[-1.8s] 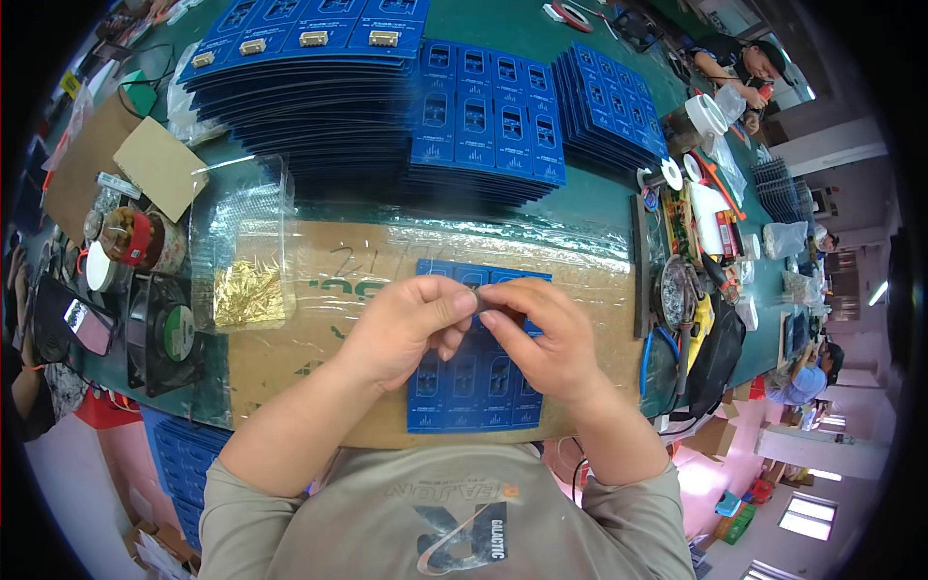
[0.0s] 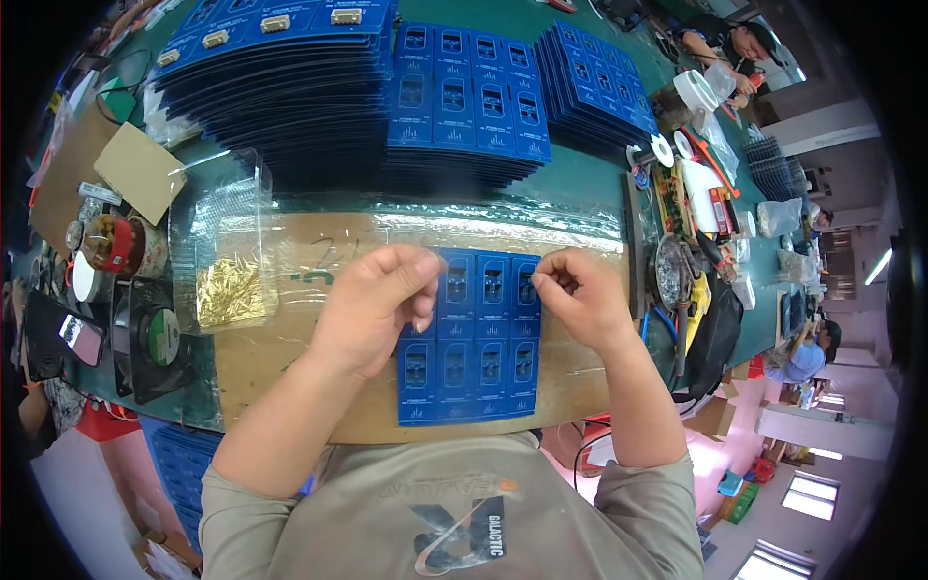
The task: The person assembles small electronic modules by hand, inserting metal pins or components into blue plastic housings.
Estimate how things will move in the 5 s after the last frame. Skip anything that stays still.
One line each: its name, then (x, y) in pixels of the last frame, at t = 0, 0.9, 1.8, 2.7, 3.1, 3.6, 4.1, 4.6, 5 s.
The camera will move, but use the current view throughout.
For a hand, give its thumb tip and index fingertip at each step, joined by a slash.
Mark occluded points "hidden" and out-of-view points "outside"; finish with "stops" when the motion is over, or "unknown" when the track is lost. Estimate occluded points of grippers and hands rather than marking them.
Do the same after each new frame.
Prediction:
bunch of small brass pins: (441, 260) hidden (450, 268) (457, 275) (448, 258) (447, 258) (446, 257) hidden hidden
right hand: (538, 280)/(541, 276) (529, 293)/(530, 283) (536, 301)/(528, 278) (468, 296)/(472, 282) (540, 266)/(535, 260) (519, 285)/(504, 265) (516, 282)/(505, 257) (512, 283)/(502, 267) (489, 280)/(491, 265)

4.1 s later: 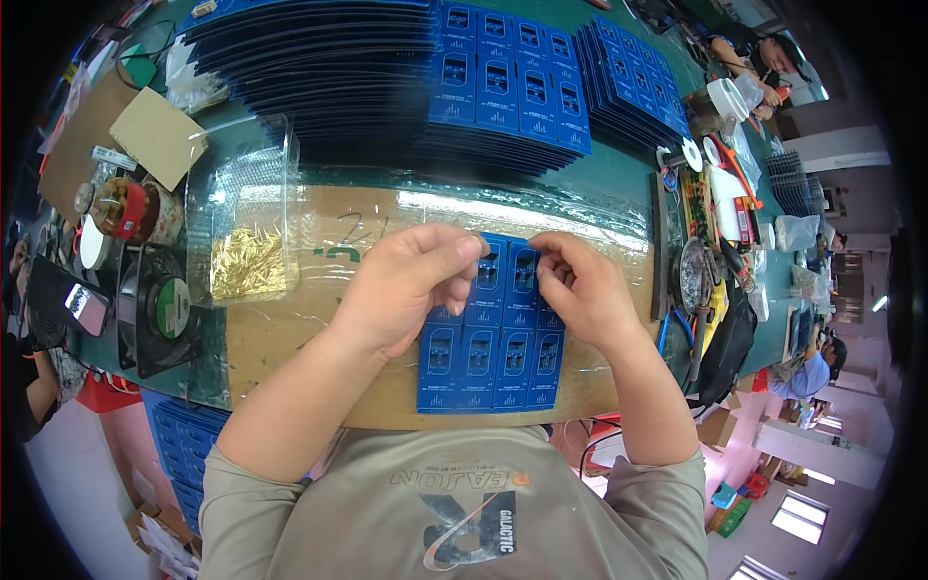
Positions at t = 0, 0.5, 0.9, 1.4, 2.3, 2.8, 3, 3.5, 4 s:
bunch of small brass pins: (483, 241) hidden hidden hidden hidden (477, 225) (475, 223) (481, 226) (483, 228)
left hand: (472, 241)/(477, 254) (478, 245)/(482, 257) (453, 249)/(455, 256) (452, 243)/(453, 256) (449, 228)/(452, 238) (465, 221)/(472, 231) (458, 219)/(467, 230) (466, 223)/(474, 235) (470, 226)/(478, 238)
right hand: (547, 272)/(536, 247) (542, 273)/(533, 256) (518, 268)/(521, 253) (482, 278)/(476, 242) (515, 257)/(518, 250) (557, 271)/(544, 251) (547, 273)/(537, 247) (545, 276)/(533, 246) (538, 276)/(532, 252)

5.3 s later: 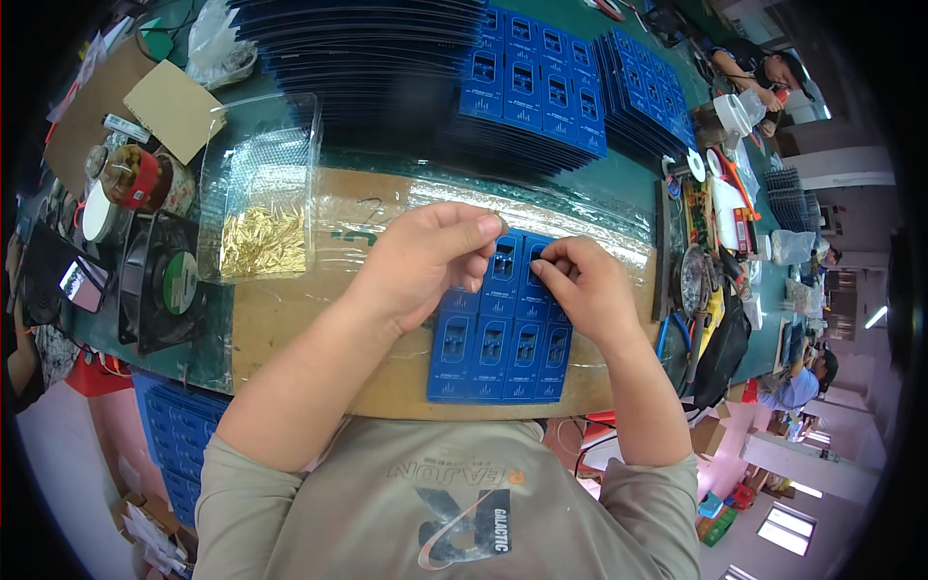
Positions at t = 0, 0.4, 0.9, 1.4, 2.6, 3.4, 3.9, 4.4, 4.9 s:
bunch of small brass pins: (503, 222) (510, 229) (509, 235) hidden (509, 225) (511, 224) (516, 237) stops
left hand: (492, 219)/(497, 230) (497, 225)/(503, 239) (501, 235)/(504, 243) (512, 234)/(512, 247) (500, 224)/(501, 234) (500, 222)/(503, 232) (508, 240)/(514, 242) stops
right hand: (544, 265)/(551, 258) (547, 264)/(552, 253) (529, 250)/(518, 226) (529, 253)/(536, 243) (554, 276)/(549, 250) (547, 267)/(550, 250) (532, 257)/(525, 228) (530, 254)/(529, 241) (525, 246)/(523, 242)

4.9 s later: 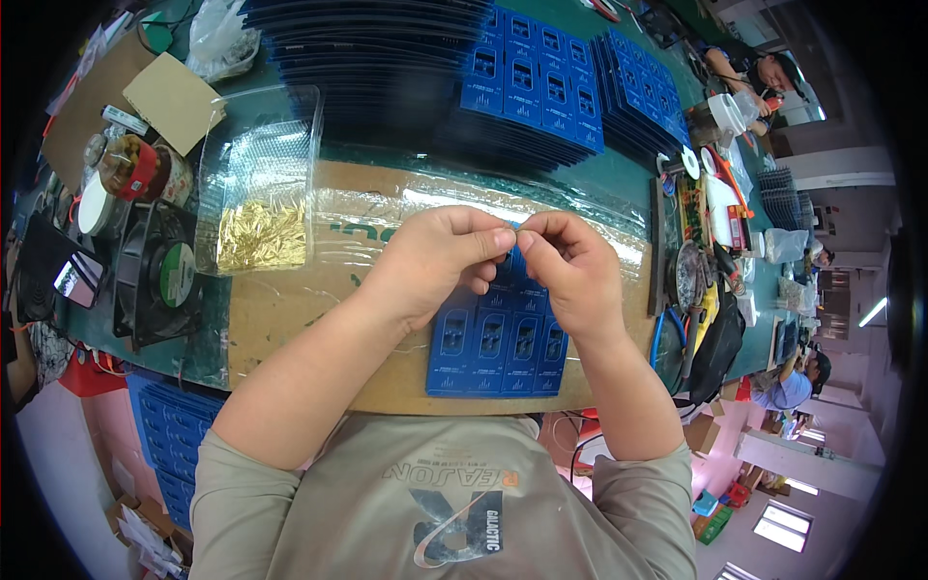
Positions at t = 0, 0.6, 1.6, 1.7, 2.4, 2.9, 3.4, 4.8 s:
bunch of small brass pins: (515, 232) (506, 216) hidden hidden hidden hidden hidden (505, 213)
left hand: (510, 233)/(511, 239) (499, 216)/(501, 223) (449, 213)/(451, 219) (444, 208)/(445, 216) (450, 234)/(448, 238) (483, 230)/(486, 237) (496, 232)/(497, 241) (493, 212)/(500, 220)
right hand: (523, 239)/(520, 236) (545, 258)/(548, 254) (517, 262)/(520, 257) (512, 262)/(515, 259) (507, 244)/(504, 218) (508, 243)/(503, 217) (525, 249)/(532, 240) (544, 263)/(533, 238)

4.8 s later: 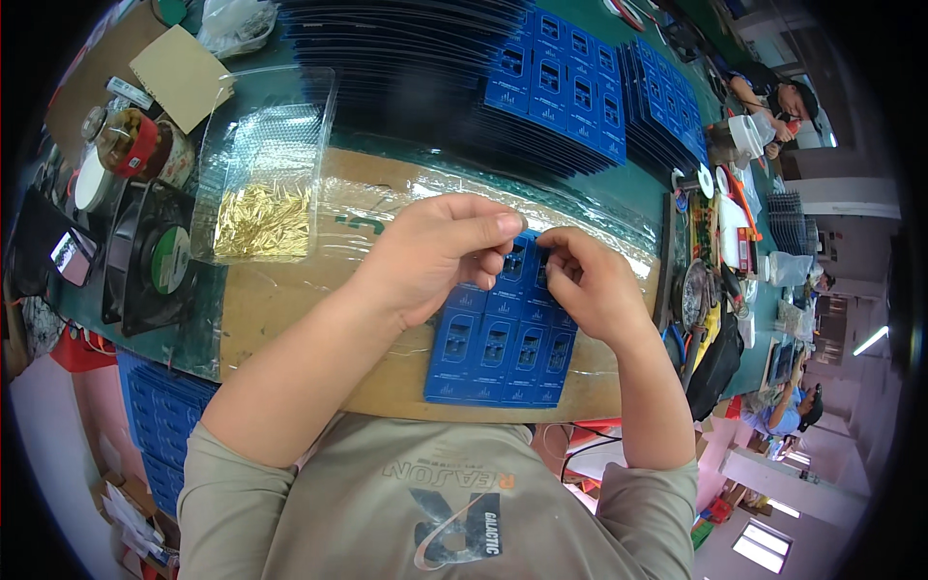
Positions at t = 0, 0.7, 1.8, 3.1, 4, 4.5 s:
bunch of small brass pins: (523, 219) (523, 228) hidden (519, 207) (518, 234) (515, 202)
left hand: (511, 217)/(517, 226) (514, 226)/(518, 234) (510, 212)/(511, 221) (510, 208)/(515, 213) (530, 238)/(525, 247) (507, 209)/(511, 208)
right hand: (555, 271)/(546, 245) (552, 267)/(555, 251) (576, 224)/(574, 226) (529, 270)/(520, 240) (534, 238)/(535, 225) (556, 239)/(552, 238)

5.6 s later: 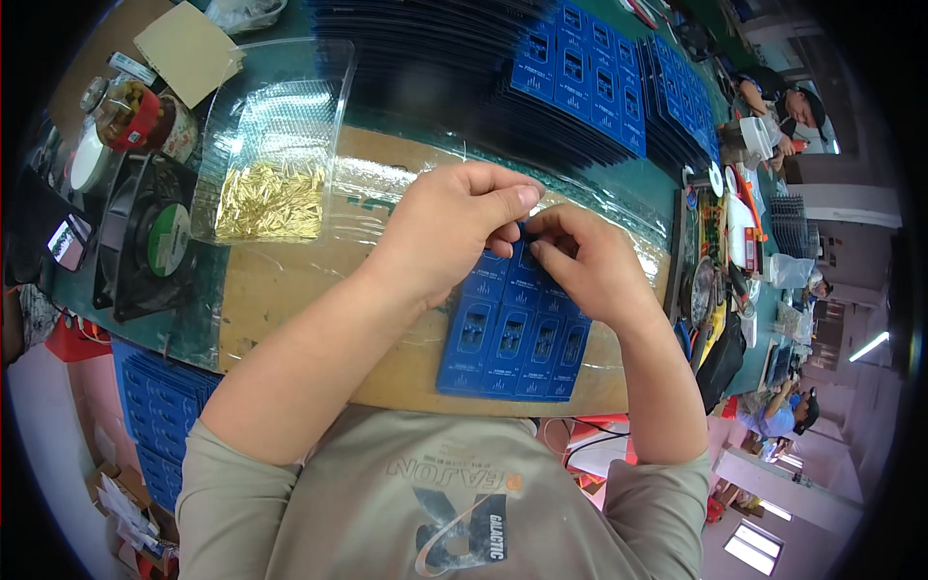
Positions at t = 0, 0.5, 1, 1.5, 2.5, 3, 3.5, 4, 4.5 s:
small brass pin: hidden hidden hidden (548, 207) (547, 241) (540, 244) (532, 250) (540, 251) hidden
left hand: (534, 193)/(537, 195) (536, 201)/(535, 199) (537, 201)/(532, 205) (530, 213)/(535, 210) (525, 191)/(527, 187) (527, 199)/(528, 190) (526, 203)/(529, 191) (530, 204)/(534, 193) (538, 234)/(548, 226)
right hand: (544, 247)/(537, 229) (540, 257)/(545, 250) (537, 250)/(544, 247) (554, 235)/(555, 216) (554, 248)/(557, 242) (549, 251)/(550, 246) (544, 257)/(545, 243) (552, 268)/(547, 249) (557, 235)/(555, 214)

